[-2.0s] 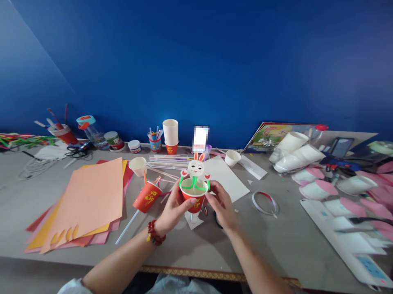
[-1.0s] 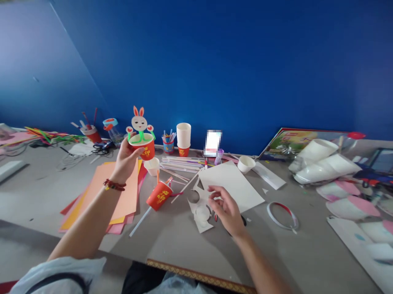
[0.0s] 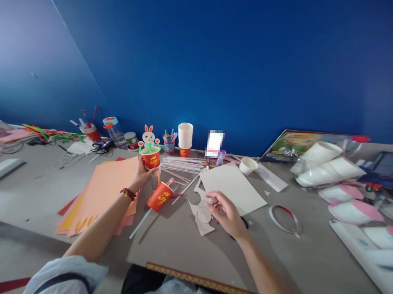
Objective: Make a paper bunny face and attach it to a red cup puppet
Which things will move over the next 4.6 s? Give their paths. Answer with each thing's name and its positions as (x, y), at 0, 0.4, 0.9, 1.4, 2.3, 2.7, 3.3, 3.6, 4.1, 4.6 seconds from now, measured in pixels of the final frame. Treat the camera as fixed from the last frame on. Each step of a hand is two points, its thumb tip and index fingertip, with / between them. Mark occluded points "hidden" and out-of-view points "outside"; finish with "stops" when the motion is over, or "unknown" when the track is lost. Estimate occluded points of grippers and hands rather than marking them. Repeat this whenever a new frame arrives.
white paper circle: (204, 214) (204, 214) (204, 214) (204, 214) (205, 213) (206, 216) (204, 230) (196, 225) (197, 220) (191, 209)
black-handled scissors: (244, 221) (244, 221) (244, 221) (244, 221) (244, 221) (244, 221) (244, 221) (233, 222) (234, 221) (244, 212)
left hand: (158, 167)/(150, 155) (156, 166)/(150, 157) (145, 161)/(141, 154) (163, 197)/(158, 181) (161, 192)/(152, 177) (156, 196)/(151, 181) (204, 236)/(201, 225) (195, 227)/(197, 222) (195, 220)/(199, 211) (189, 207)/(190, 200)
right hand: (207, 203)/(206, 198) (207, 204)/(206, 200) (208, 202)/(207, 199) (216, 196)/(213, 198) (206, 219)/(204, 210) (209, 218)/(205, 208) (208, 221)/(209, 223) (233, 223)/(231, 226) (235, 225)/(232, 216) (245, 215)/(244, 210)

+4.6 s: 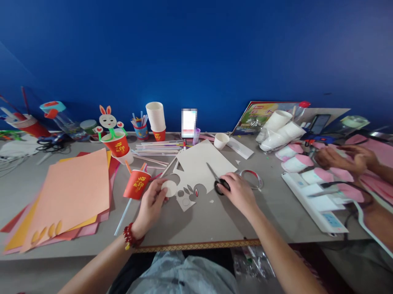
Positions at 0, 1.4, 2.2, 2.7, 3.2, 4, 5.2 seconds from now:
white paper circle: (170, 189) (155, 189) (156, 188) (147, 186) (174, 189) (173, 189) (147, 181)
black-handled scissors: (218, 180) (218, 180) (218, 180) (217, 179) (229, 163) (246, 162) (264, 177)
white sheet with cut-out holes: (201, 167) (201, 167) (201, 167) (201, 167) (201, 167) (201, 158) (223, 153)
red and white paper ear: (196, 193) (197, 192) (200, 202) stops
left hand: (167, 188)/(168, 181) (149, 187)/(149, 181) (150, 187)/(150, 180) (141, 185)/(139, 179) (172, 189)/(172, 187) (169, 191)/(170, 189) (146, 184)/(142, 182)
right hand: (220, 184)/(219, 180) (202, 193)/(199, 191) (208, 193)/(205, 195) (214, 176)/(217, 174) (229, 155)/(227, 159) (228, 152)/(231, 151) (251, 163)/(258, 163)

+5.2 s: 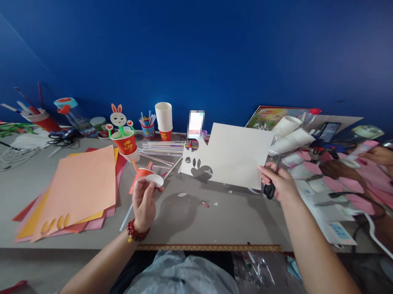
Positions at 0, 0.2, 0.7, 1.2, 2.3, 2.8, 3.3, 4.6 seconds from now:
red cup with straws: (141, 175) (141, 175) (141, 175) (141, 175) (141, 175) (127, 173) hidden (142, 176)
white paper circle: (154, 180) (154, 180) (149, 179) (120, 177) (188, 198) (216, 177) (212, 185) (173, 188)
black-handled scissors: (271, 182) (270, 188) (264, 194) (262, 195) (216, 211) (236, 196) (232, 195) (247, 179)
white sheet with cut-out holes: (231, 156) (226, 165) (219, 174) (219, 177) stops
left hand: (154, 183)/(149, 180) (153, 183)/(149, 180) (146, 182)/(144, 180) (119, 180)/(117, 179) (170, 200)/(167, 196) (132, 181)/(114, 160) unknown
right hand: (258, 168)/(265, 168) (255, 174)/(261, 174) (248, 178)/(251, 178) (247, 179)/(247, 177) (196, 196)/(200, 200) (221, 178)/(224, 183) (217, 185)/(218, 188) (235, 168)/(238, 161)

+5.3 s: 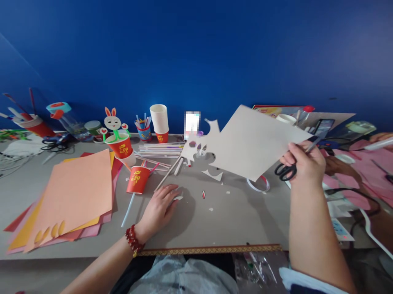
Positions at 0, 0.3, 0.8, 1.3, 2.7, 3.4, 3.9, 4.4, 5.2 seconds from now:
black-handled scissors: (295, 164) (311, 167) (267, 177) (253, 177) (210, 181) (224, 183) stops
white sheet with cut-out holes: (251, 143) (270, 134) (221, 173) (215, 181) (217, 175) stops
red and white paper ear: (204, 194) (204, 194) hidden hidden hidden (200, 189) (206, 188) (209, 187) (200, 193)
red and white paper ear: (179, 198) hidden hidden hidden (183, 196) (178, 197) (175, 198) (177, 198) (193, 206)
left hand: (176, 200)/(182, 194) (194, 220)/(201, 209) (198, 215)/(200, 210) (196, 218)/(197, 216) (180, 190)/(185, 191) (176, 189)/(175, 179) (170, 190)/(170, 186) (176, 198)/(177, 196) (185, 208)/(190, 213)
right hand: (284, 147)/(301, 148) (303, 149)/(323, 154) (252, 164)/(259, 162) (241, 164)/(243, 159) (200, 183)/(202, 180) (200, 187)/(203, 190) (208, 187)/(210, 190) (209, 184)/(211, 186) (200, 191)/(200, 187)

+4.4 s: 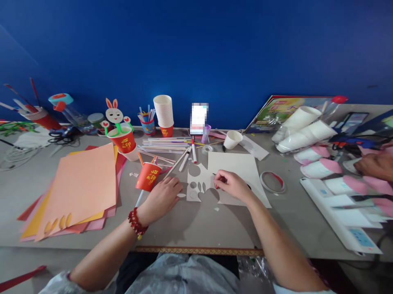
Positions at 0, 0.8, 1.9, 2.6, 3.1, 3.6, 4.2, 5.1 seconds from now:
black-handled scissors: (236, 186) (236, 186) (236, 186) (236, 186) (236, 186) (235, 187) (223, 194) (197, 188)
red and white paper ear: (216, 186) (207, 193) (196, 191) (193, 189) (192, 188) (190, 189) (192, 194) (193, 195)
red and white paper ear: (181, 195) (199, 207) (192, 192) (190, 190) (189, 188) (188, 189) (191, 194) (192, 195)
left hand: (180, 196)/(181, 193) (191, 209)/(196, 215) (196, 188)/(192, 192) (196, 189)/(192, 190) (194, 189)/(190, 188) (192, 187)/(186, 189) (195, 194)/(188, 195) (198, 197)/(192, 200)
right hand: (216, 182)/(217, 184) (207, 191)/(207, 186) (195, 186)/(196, 187) (194, 187)/(194, 187) (191, 189)/(195, 191) (241, 190)/(243, 189) (223, 197)/(227, 196) (194, 195)/(198, 188)

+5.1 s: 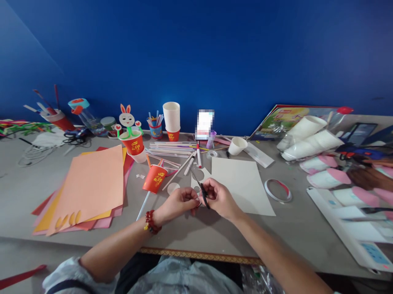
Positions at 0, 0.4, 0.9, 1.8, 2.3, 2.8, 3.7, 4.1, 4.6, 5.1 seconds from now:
black-handled scissors: (203, 191) (208, 193) (206, 201) (206, 201) (207, 186) (207, 184) (203, 187) (202, 187) (203, 188) (206, 187)
red and white paper ear: (198, 198) (196, 192) (193, 192) (193, 194) (196, 189) (195, 191) (195, 191) (194, 187) (194, 190) (197, 193)
red and white paper ear: (197, 198) (195, 193) (192, 192) (192, 194) (194, 190) (193, 191) (194, 192) (192, 188) (193, 190) (195, 194)
left hand: (203, 200)/(197, 203) (199, 195)/(193, 196) (194, 193)/(189, 194) (196, 195)/(190, 195) (195, 189)/(192, 190) (196, 191)/(192, 192) (196, 189)/(192, 192) (193, 185)/(189, 189) (194, 190)/(190, 192) (197, 192)/(194, 197)
right hand: (199, 199)/(203, 192) (205, 198)/(212, 201) (207, 206)/(211, 208) (206, 208)/(216, 205) (197, 194)/(203, 188) (195, 191)/(203, 186) (193, 195)/(201, 189) (191, 195)/(200, 189) (193, 196)/(201, 189) (198, 195)/(203, 188)

